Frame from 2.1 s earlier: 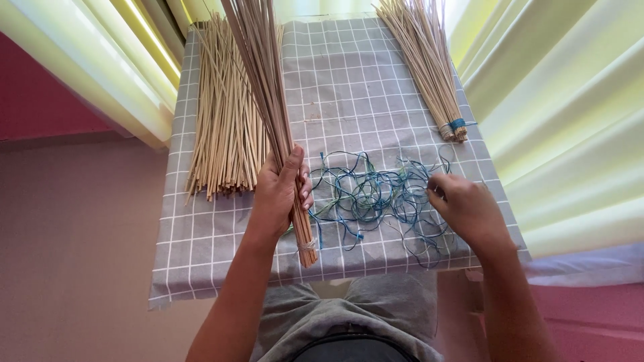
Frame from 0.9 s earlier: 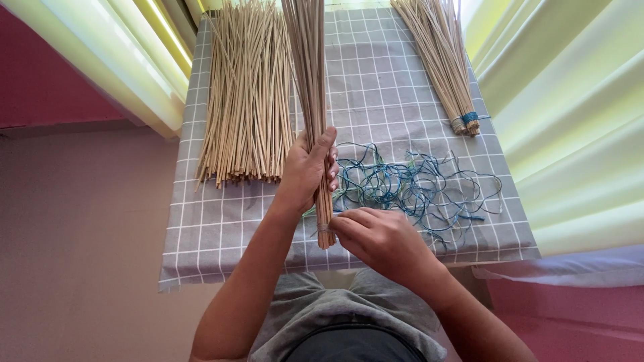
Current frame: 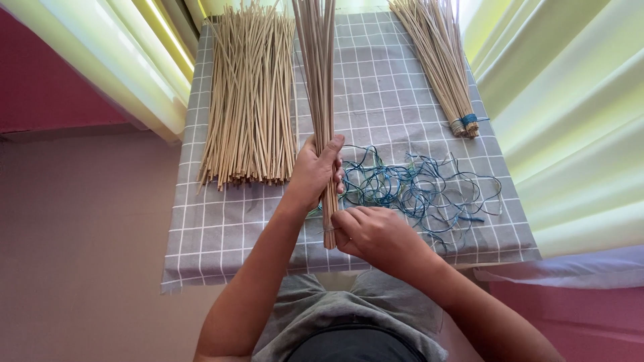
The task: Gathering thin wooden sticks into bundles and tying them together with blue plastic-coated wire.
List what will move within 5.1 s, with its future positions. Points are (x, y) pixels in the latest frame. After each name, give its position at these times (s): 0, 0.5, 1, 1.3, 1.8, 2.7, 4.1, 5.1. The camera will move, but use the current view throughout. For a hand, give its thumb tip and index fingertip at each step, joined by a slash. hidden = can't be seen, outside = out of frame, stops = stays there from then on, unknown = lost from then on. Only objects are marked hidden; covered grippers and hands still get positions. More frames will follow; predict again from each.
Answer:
stick bundle with pale tie: (321, 106) (283, 110) (214, 103) (172, 115) (162, 110) (161, 115) (96, 138) (158, 115)
thin pale tie string: (330, 229) (339, 210) (340, 198) (330, 186) (338, 192) (339, 187) (352, 180) hidden
left hand: (342, 133)/(338, 142) (303, 117)/(309, 129) (263, 121)/(280, 141) (233, 127)/(259, 145) (252, 136)/(248, 126) (230, 130)/(242, 132) (117, 120)/(146, 126) (193, 124)/(203, 125)
right hand: (335, 230)/(339, 226) (352, 215)/(349, 218) (361, 224)/(360, 222) (378, 214)/(380, 215) (326, 211)/(323, 190) (426, 163)/(411, 152) (358, 176)/(352, 172) (301, 209)/(291, 197)

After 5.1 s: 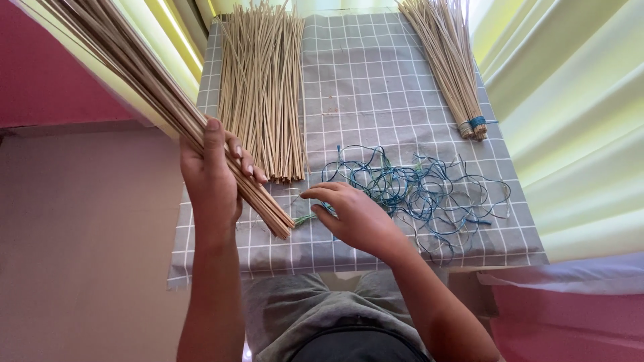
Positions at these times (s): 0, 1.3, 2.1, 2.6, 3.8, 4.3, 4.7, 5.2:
stick bundle with pale tie: (176, 111) (256, 71) (254, 79) hidden hidden hidden hidden hidden
left hand: (210, 120)/(218, 121) (270, 85)/(251, 97) (276, 95)/(252, 93) (284, 99)/(251, 81) (267, 93)/(255, 84) (262, 90)/(257, 86) (261, 92)/(247, 87) (258, 98)/(248, 88)
right hand: (312, 207)/(302, 196) (331, 195)/(329, 185) (335, 203)/(329, 196) (319, 182)/(314, 175) (278, 109)/(303, 97) (263, 105)/(284, 91) (264, 112)/(284, 91) (276, 124)/(286, 95)

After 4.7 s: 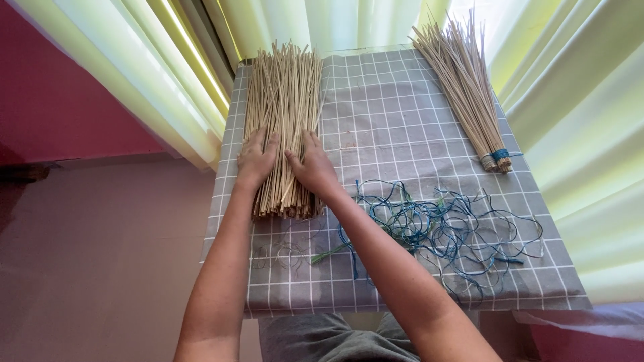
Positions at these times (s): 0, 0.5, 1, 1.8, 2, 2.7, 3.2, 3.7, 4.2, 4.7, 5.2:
stick bundle with wide blue tie: (475, 97) (475, 97) (475, 97) (475, 97) (475, 97) (475, 97) (481, 92) (510, 87) (438, 145) (407, 156) (390, 153)
blue plastic-coated tie wire: (500, 155) (500, 155) (500, 155) (500, 155) (500, 155) (500, 155) (489, 185) (475, 222) (457, 269) (422, 274) (392, 277)
left hand: (280, 132)/(267, 126) (277, 136)/(268, 126) (287, 127)/(277, 119) (258, 130)/(247, 136) (260, 131)/(251, 133) (391, 165)/(385, 127) (397, 193)/(402, 192) (379, 233)/(386, 227) (438, 203)/(454, 194) (431, 180)/(431, 191) (408, 188)/(404, 196)
right hand: (283, 150)/(302, 129) (294, 160)/(304, 133) (290, 151)/(299, 134) (305, 150)/(305, 145) (310, 151)/(308, 145) (396, 122)/(391, 122) (479, 138)/(503, 132) (531, 142)/(538, 150) (460, 231)/(434, 232) (435, 249)/(427, 240) (404, 276)/(397, 266)

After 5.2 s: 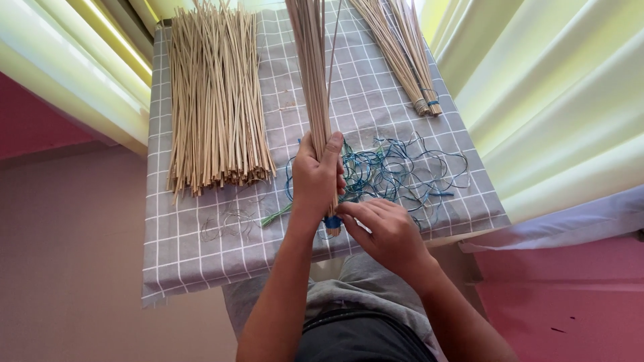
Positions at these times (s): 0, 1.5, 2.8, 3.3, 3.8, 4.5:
stick bundle with wide blue tie: (318, 101) (253, 111) (155, 154) (156, 159) (136, 150) (148, 134)
blue plastic-coated tie wire: (332, 221) (330, 211) (326, 190) (357, 194) (371, 171) hidden
left hand: (337, 133)/(336, 143) (288, 129)/(301, 161) (229, 151)/(259, 163) (215, 150)/(238, 157) (189, 152)/(219, 166) (193, 147)/(223, 161)
right hand: (342, 218)/(334, 210) (344, 228)/(333, 229) (398, 165)/(380, 160) (367, 187)/(359, 180) (350, 183)/(353, 163) (304, 217)/(267, 196)

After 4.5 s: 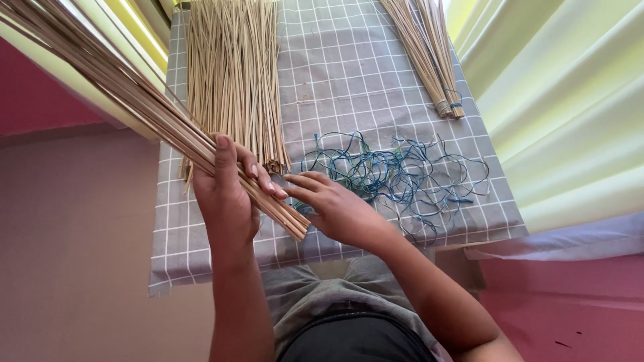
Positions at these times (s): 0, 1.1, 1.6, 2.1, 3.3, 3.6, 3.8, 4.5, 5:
stick bundle with wide blue tie: (171, 121) (251, 105) (270, 106) (321, 113) (386, 107) (360, 104) (307, 94) (228, 49) (223, 75)
blue plastic-coated tie wire: hidden (407, 184) (430, 175) hidden hidden hidden hidden hidden hidden
left hand: (218, 137)/(246, 153) (280, 117)/(300, 149) (301, 126)/(320, 159) (363, 165)/(361, 164) (317, 231)/(311, 226) (324, 183)/(325, 190) (320, 135)/(339, 142) (237, 68)/(231, 85) (242, 80)/(223, 95)
right hand: (320, 215)/(283, 191) (400, 179)/(415, 172) (432, 159)/(436, 157) (351, 215)/(342, 202) (386, 201)/(386, 206) (358, 195)/(361, 200) (332, 208)/(331, 207) (346, 204)/(335, 192) (346, 206)/(334, 196)

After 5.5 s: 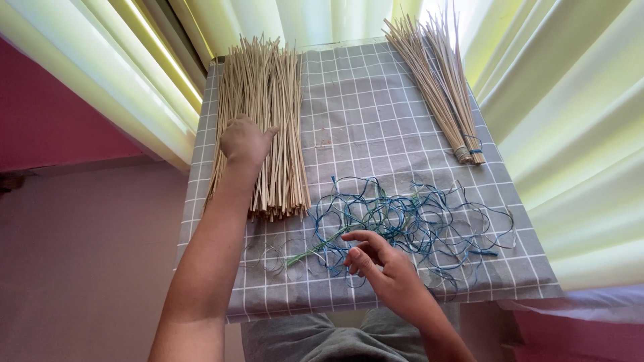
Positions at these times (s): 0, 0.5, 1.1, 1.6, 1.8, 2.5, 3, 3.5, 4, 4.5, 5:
pile of loose wooden sticks: (262, 129) (262, 129) (246, 130) (251, 132) (251, 134) (258, 138) (256, 140) (250, 142) (251, 140) stops
left hand: (280, 127)/(241, 129) (269, 123)/(244, 116) (264, 131)/(254, 118) (259, 122)/(250, 119) (264, 133)/(258, 124) (315, 194)/(318, 185) (308, 189)/(311, 177) (216, 243)/(208, 193) (215, 227)/(214, 191) (222, 240)/(224, 189) (212, 161)/(214, 159)
right hand: (353, 253)/(342, 241) (306, 154)/(312, 147) (258, 150)/(284, 134) (272, 146)/(282, 140) (283, 140)/(286, 139) (340, 213)/(338, 213) (332, 197)/(328, 184) (310, 221)/(288, 181) (290, 218)/(284, 183) (302, 197)/(299, 179) (300, 189)/(300, 178)

